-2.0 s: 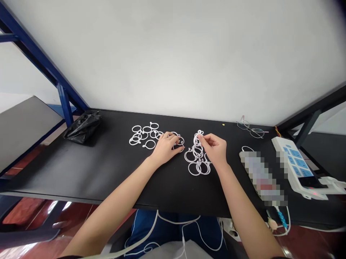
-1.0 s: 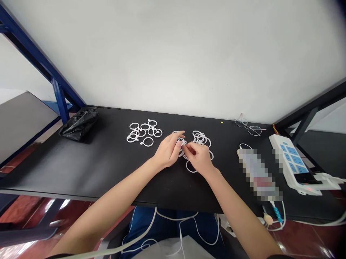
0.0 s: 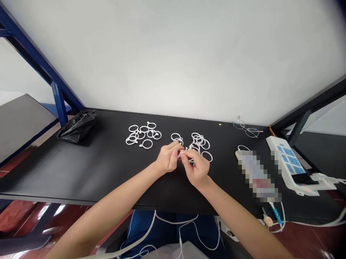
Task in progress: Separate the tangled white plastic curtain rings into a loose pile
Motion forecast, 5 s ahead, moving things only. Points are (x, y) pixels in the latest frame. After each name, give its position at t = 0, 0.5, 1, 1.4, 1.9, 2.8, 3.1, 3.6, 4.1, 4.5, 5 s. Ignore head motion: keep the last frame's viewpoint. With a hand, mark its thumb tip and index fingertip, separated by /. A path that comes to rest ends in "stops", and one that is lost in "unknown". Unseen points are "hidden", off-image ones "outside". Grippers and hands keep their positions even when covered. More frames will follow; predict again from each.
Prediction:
white plastic curtain ring: (179, 153) (174, 152) (172, 155) (173, 158) (172, 158) (135, 137) (138, 142) stops
left hand: (177, 151)/(184, 154) (175, 149)/(175, 154) (178, 148)/(176, 157) (176, 153)/(177, 160) (177, 152)/(176, 159) (149, 138)/(141, 134) (145, 136)/(139, 132) (176, 147)/(183, 139) (177, 145)/(178, 144) stops
right hand: (183, 155)/(179, 156) (182, 154)/(183, 163) (183, 158)/(181, 165) (183, 163)/(179, 167) (183, 160)/(181, 167) (185, 149)/(186, 155) (189, 146)/(190, 152) (193, 143)/(193, 150) stops

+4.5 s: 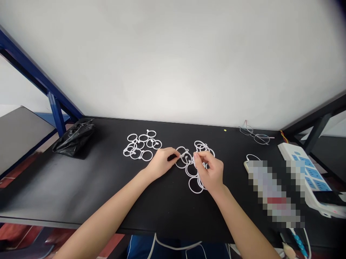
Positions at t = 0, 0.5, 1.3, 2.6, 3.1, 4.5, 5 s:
left hand: (179, 157)/(180, 158) (178, 157)/(180, 156) (174, 157)/(179, 156) (182, 161)/(187, 158) (181, 161)/(188, 157) (175, 156)/(179, 155) (174, 153)/(180, 154)
right hand: (196, 155)/(196, 162) (196, 156)/(196, 162) (196, 155)/(196, 161) (192, 159)/(189, 156) (191, 160)/(190, 159) (186, 164)/(186, 168) (185, 165)/(188, 172)

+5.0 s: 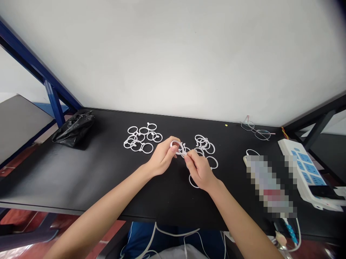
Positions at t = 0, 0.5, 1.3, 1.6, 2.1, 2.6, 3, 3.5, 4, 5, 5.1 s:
white plastic curtain ring: (176, 147) (177, 147) (177, 147) (177, 146) (167, 135) (160, 131) (152, 126) stops
white plastic curtain ring: hidden hidden hidden hidden (179, 150) (179, 150) (182, 148) (184, 145) (185, 146) (184, 148) (184, 148)
left hand: (176, 145)/(181, 147) (177, 146)/(182, 148) (183, 151)/(181, 145) (183, 151)/(180, 142) (173, 136)/(168, 134) (163, 127)/(160, 131) (161, 134)/(158, 133) (163, 132)/(164, 132) (185, 145)/(185, 150) (181, 141)/(185, 151) (181, 141)/(186, 151)
right hand: (186, 157)/(188, 165) (187, 158)/(189, 166) (193, 155)/(198, 169) (186, 155)/(189, 164) (178, 161)/(175, 161) (185, 156)/(180, 159) (186, 153)/(182, 157) (187, 153)/(183, 155) (187, 154)/(183, 157) (192, 154)/(188, 144) (192, 154)/(188, 145)

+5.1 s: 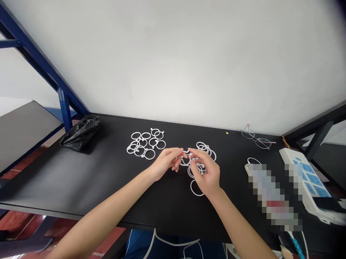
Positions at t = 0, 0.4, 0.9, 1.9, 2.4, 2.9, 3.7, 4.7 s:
white plastic curtain ring: (185, 155) (185, 156) (184, 157) (183, 159) (179, 159) (179, 160) (179, 160) (187, 157)
left hand: (183, 148)/(187, 158) (185, 150)/(186, 158) (186, 150)/(185, 159) (189, 165)/(189, 155) (185, 158)/(183, 157) (185, 159)/(182, 157) (185, 159)/(182, 157) (189, 163)/(190, 154)
right hand: (193, 161)/(190, 152) (192, 162)/(190, 155) (189, 163)/(187, 161) (192, 161)/(192, 159) (192, 161)/(188, 158) (190, 161)/(188, 160) (190, 160)/(189, 160) (196, 156)/(195, 156)

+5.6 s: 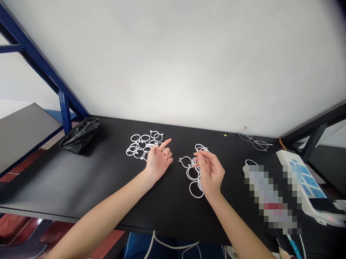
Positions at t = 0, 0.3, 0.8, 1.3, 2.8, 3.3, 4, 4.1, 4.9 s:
white plastic curtain ring: (186, 162) (186, 162) (186, 162) (186, 162) (189, 155) (189, 157) (183, 159) (182, 159) (178, 162)
left hand: (161, 146)/(170, 139) (159, 145)/(171, 138) (156, 143)/(170, 140) (157, 144)/(169, 141) (183, 152)/(185, 152) (187, 159)/(189, 155) (181, 150)/(181, 149) (182, 153)/(183, 147) (184, 161)/(184, 162)
right hand: (199, 157)/(198, 153) (199, 157)/(197, 154) (199, 157)/(196, 155) (185, 162)/(184, 160) (187, 160)/(189, 155) (188, 161)/(188, 153) (189, 161)/(189, 160) (190, 162)/(190, 161) (189, 165)/(184, 165)

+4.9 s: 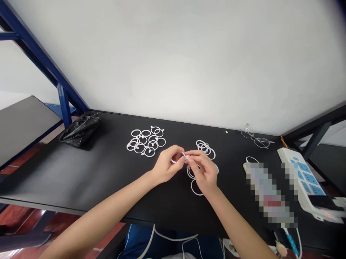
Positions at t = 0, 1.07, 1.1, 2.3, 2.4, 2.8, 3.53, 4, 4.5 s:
white plastic curtain ring: (179, 158) (179, 159) (179, 159) (162, 141) (158, 141) (155, 139) hidden hidden hidden
left hand: (185, 157)/(186, 157) (186, 158)/(184, 160) (186, 157)/(184, 160) (163, 133)/(171, 143) (154, 132)/(168, 138) (148, 135)/(164, 130) (150, 132)/(169, 133) (154, 130)/(171, 136) (179, 142)/(182, 140)
right hand: (190, 161)/(185, 160) (190, 161)/(186, 164) (190, 161)/(186, 164) (205, 154)/(202, 151) (205, 154)/(202, 151) (204, 154)/(201, 151) (199, 149)/(200, 143) (201, 149)/(199, 148) (195, 152)/(194, 152)

